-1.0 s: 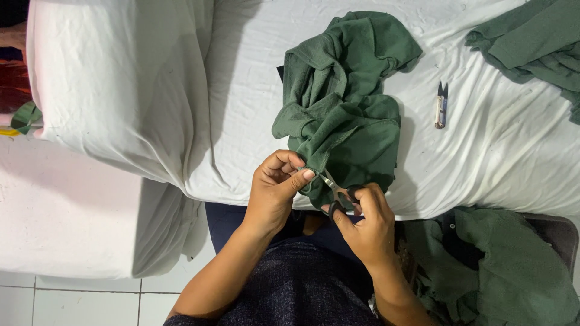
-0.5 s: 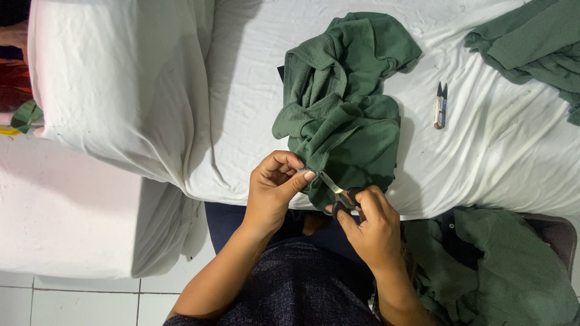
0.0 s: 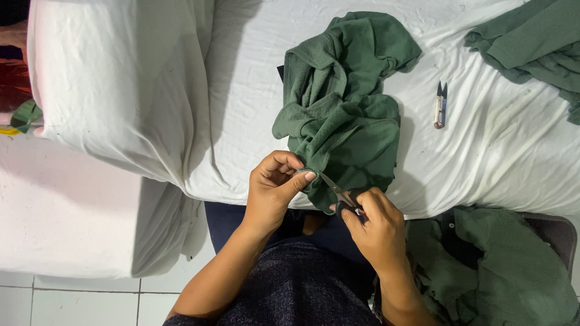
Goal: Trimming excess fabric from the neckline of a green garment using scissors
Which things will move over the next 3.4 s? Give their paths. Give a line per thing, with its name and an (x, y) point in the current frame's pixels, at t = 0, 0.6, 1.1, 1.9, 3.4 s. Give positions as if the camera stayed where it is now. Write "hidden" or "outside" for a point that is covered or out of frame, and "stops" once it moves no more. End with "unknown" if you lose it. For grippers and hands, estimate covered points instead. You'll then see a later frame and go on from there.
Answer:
black-handled scissors: (343, 197) (341, 194) (339, 194) (336, 195) (356, 192)

